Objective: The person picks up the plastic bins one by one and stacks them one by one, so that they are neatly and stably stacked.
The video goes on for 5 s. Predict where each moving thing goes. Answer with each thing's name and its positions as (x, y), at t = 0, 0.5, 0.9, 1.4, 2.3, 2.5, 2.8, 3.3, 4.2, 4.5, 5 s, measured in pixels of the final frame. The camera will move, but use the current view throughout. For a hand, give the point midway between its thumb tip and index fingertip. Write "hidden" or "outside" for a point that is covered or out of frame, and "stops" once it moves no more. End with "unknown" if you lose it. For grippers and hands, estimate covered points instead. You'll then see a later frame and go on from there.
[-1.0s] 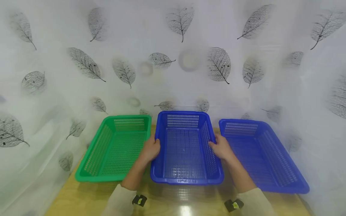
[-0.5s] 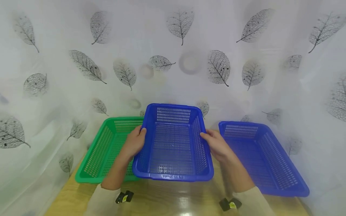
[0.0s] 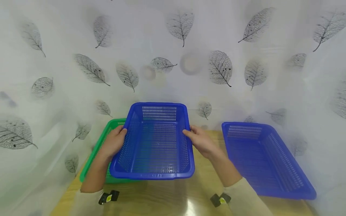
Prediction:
blue plastic basket: (155, 143) (138, 145) (128, 144) (119, 144) (124, 152) (124, 152) (131, 153) (152, 154) (179, 158) stops
green plastic basket: (108, 151) (108, 151) (108, 151) (108, 151) (125, 150) (125, 150) (132, 151) (152, 152) hidden hidden hidden
left hand: (126, 127) (111, 130) (100, 130) unknown
right hand: (182, 130) (168, 134) (156, 134) (146, 133) (150, 143) (151, 143) (159, 145) (179, 145) (213, 148) (244, 142) (286, 146)

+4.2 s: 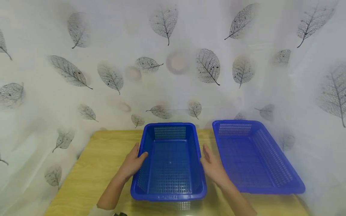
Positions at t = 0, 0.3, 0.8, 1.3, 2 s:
left hand: (142, 147) (161, 142) (207, 143) unknown
right hand: (204, 149) (235, 141) (275, 142) (283, 150) (283, 152)

